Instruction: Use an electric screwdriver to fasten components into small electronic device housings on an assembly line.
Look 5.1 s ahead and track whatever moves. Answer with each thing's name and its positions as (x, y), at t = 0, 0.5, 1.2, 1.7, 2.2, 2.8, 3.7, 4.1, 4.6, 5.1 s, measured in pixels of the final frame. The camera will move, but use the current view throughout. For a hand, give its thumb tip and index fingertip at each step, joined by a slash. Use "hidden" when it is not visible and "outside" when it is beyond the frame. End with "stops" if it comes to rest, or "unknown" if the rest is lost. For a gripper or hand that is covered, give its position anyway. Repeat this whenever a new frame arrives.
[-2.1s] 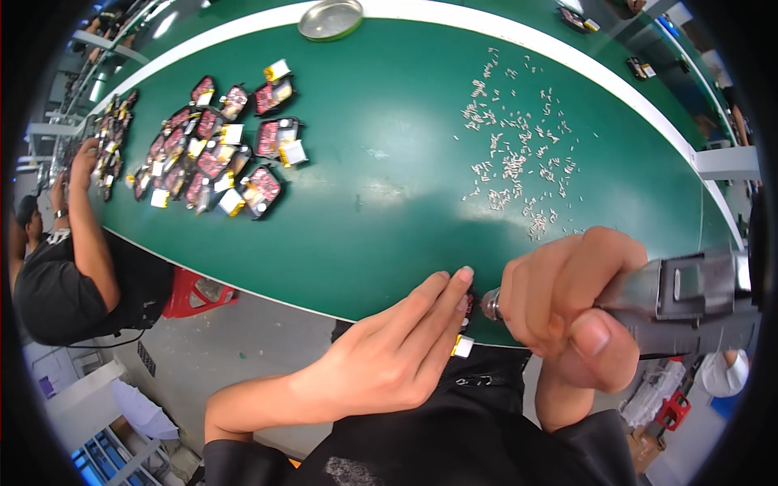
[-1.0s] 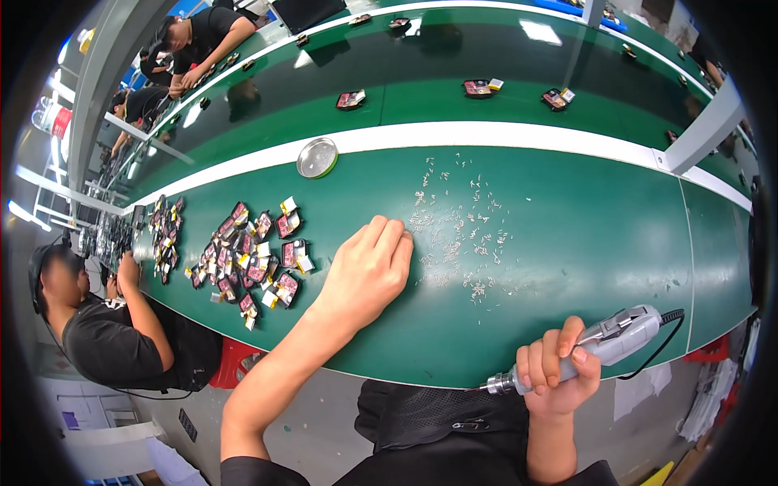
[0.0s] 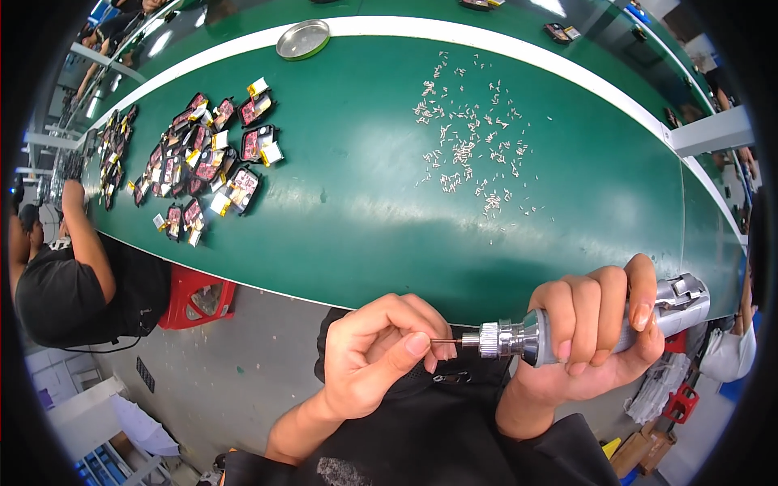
grey electric screwdriver: (596, 323) (601, 311) (582, 269) (585, 275) (516, 340) (488, 345) (554, 257) (524, 245) (528, 280) (597, 302)
black housing with red circuit board: outside outside outside (303, 4) (419, 281) (422, 288) (429, 296) (430, 293) (427, 292) hidden
tiny silver screw: (430, 340) (458, 327) (432, 301) (438, 308) hidden hidden (416, 267) hidden hidden hidden
left hand: (421, 337)/(432, 341) (449, 322)/(448, 323) (284, 21)/(262, 6) (288, 27)/outside (389, 304)/(410, 269) (394, 312)/(408, 282) (392, 319)/(407, 291) (393, 312)/(404, 287) (399, 318)/(409, 284) (303, 180)/(301, 139)
right hand: (658, 317)/(640, 315) (646, 300)/(631, 302) (583, 254)/(570, 259) (587, 270)/(573, 267) (485, 355)/(471, 346) (455, 351)/(446, 334) (588, 254)/(577, 252) (529, 259)/(531, 252) (483, 312)/(490, 291) (608, 290)/(596, 293)

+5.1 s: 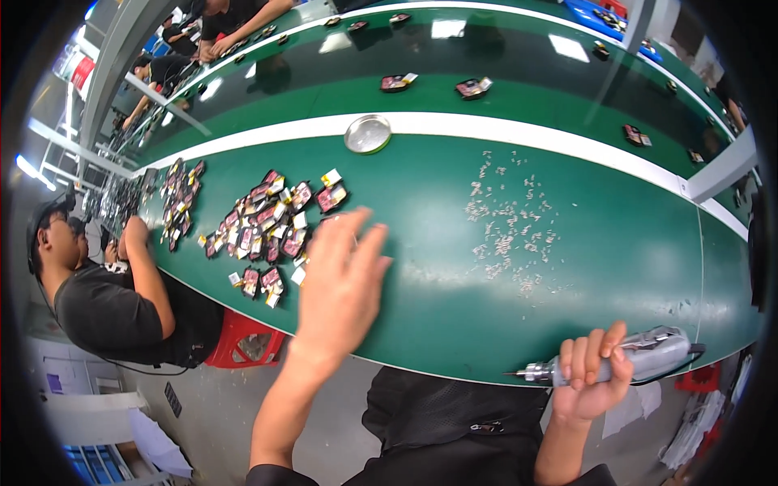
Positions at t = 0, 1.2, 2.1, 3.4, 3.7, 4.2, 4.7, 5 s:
grey electric screwdriver: (611, 360) (610, 366) (600, 378) (596, 387) (596, 372) (586, 344) (594, 344) (595, 343)
black housing with red circuit board: (395, 83) (395, 83) (395, 83) (395, 83) (395, 83) (395, 83) (304, 86) (454, 233)
tiny silver screw: hidden (426, 249) (485, 394) (482, 388) (493, 382) (471, 367) (476, 372) (482, 364)
left hand: (377, 262)/(378, 230) (413, 256)/(421, 249) (456, 382)/(460, 382) (474, 387)/(481, 393) (487, 387)/(490, 379) (338, 127)/(328, 116) (304, 95)/(301, 90) (414, 273)/(439, 235)
right hand: (621, 349)/(611, 353) (613, 353)/(602, 359) (650, 359)/(638, 363) (637, 379)/(632, 377) (638, 357)/(630, 358) (597, 324)/(589, 332) (593, 336)/(583, 342) (601, 340)/(589, 343)

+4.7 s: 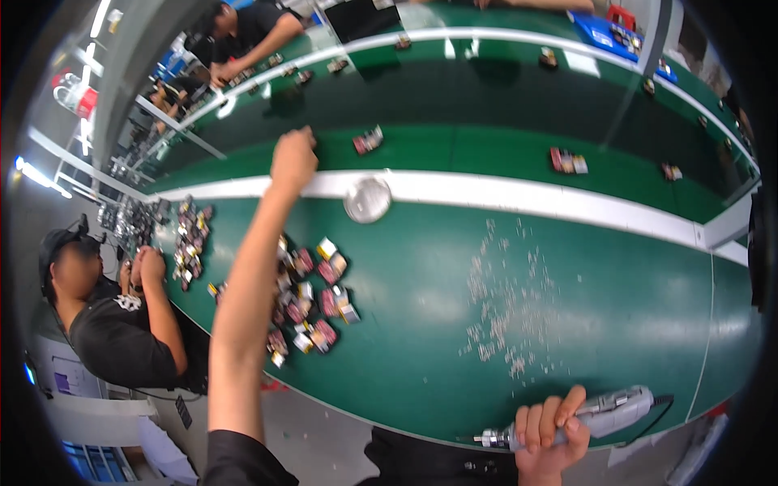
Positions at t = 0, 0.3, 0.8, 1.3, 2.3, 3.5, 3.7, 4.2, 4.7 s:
grey electric screwdriver: (574, 422) (575, 421) (532, 462) (519, 458) (561, 419) (596, 422) (581, 419) stops
black housing with red circuit board: (309, 140) (445, 326) (475, 412) (477, 416) (483, 421) hidden hidden hidden hidden
tiny silver screw: (458, 439) (466, 432) hidden hidden (476, 414) hidden hidden hidden hidden
left hand: (311, 145)/(308, 139) (409, 347)/(433, 317) (453, 422)/(471, 401) (464, 429)/(470, 411) (455, 427)/(466, 413) (336, 358)/(326, 328) (392, 464)/(386, 424) outside (408, 391)/(409, 373)
right hand: (573, 416)/(565, 418) (580, 420)/(570, 419) (514, 464)/(511, 457) (495, 458)/(491, 447) (586, 418)/(579, 417) (614, 411)/(606, 414) (601, 407)/(591, 410) stops

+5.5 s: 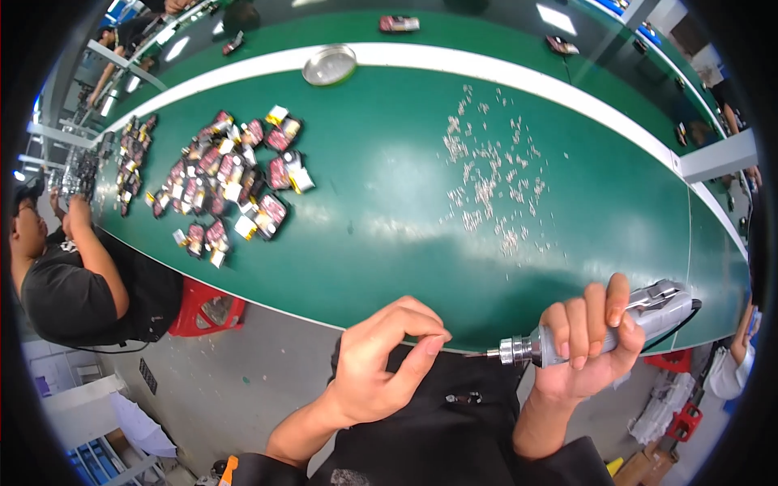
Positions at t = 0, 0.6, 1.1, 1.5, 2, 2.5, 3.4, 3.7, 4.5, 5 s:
grey electric screwdriver: (602, 330) (601, 348) (603, 345) (603, 314) (584, 297) (596, 297) (517, 369) (524, 366) (597, 283) (568, 266)
black housing with red circuit board: (232, 44) (232, 44) (232, 44) (232, 44) (209, 58) (255, 39) (462, 294) (467, 291) (461, 294) (458, 296)
tiny silver screw: (449, 339) (454, 362) (469, 362) (461, 331) hidden hidden hidden hidden (474, 297) hidden
left hand: (433, 333)/(430, 336) (450, 359)/(450, 360) (464, 360)/(458, 359) (342, 255)/(355, 228) (216, 68)/(200, 69) (242, 86)/(255, 55) (427, 326)/(449, 286) (433, 329)/(454, 292) (439, 324)/(448, 307) (443, 327)/(447, 307)
right hand: (626, 312)/(613, 318) (653, 338)/(642, 333) (650, 334)/(640, 333) (645, 297)/(631, 302) (583, 297)/(571, 301) (588, 294)/(574, 302) (478, 371)/(479, 362) (489, 370)/(483, 357) (647, 262)/(626, 272) (602, 259)/(596, 271)

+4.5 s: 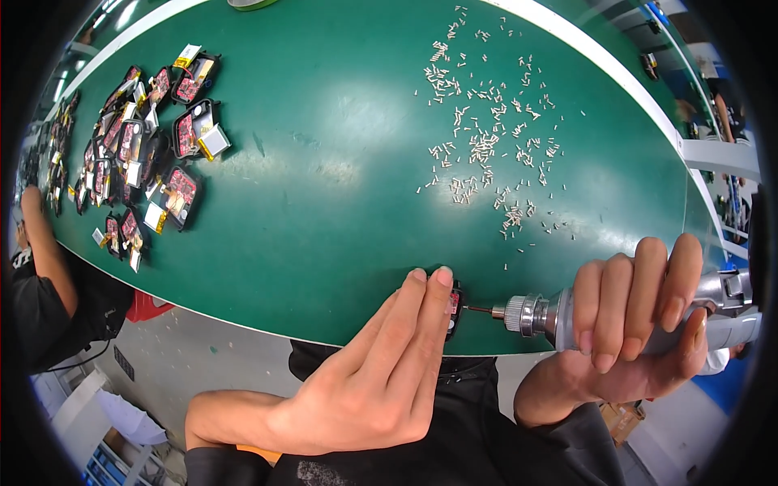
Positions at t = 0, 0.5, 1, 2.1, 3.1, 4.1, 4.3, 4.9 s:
grey electric screwdriver: (638, 316) (616, 299) (629, 368) (615, 315) (602, 383) (610, 353) (609, 322) (599, 311)
black housing with red circuit board: outside outside outside outside outside outside outside (143, 18)
tiny silver screw: hidden hidden hidden (417, 85) (426, 387) (447, 365) (430, 338) (413, 347)
left hand: (413, 323)/(424, 304) (418, 328)/(423, 305) (421, 330)/(430, 301) (383, 110)/(405, 85) (421, 387)/(429, 376) (446, 356)/(444, 337) (214, 250)/(202, 184) (150, 20)/(140, 13)
right hand: (703, 313)/(672, 309) (675, 318)/(649, 311) (620, 415)/(598, 369) (613, 308)/(600, 312) (662, 376)/(645, 370) (659, 341)/(642, 338) (650, 307)/(629, 304) (584, 314)/(559, 299)

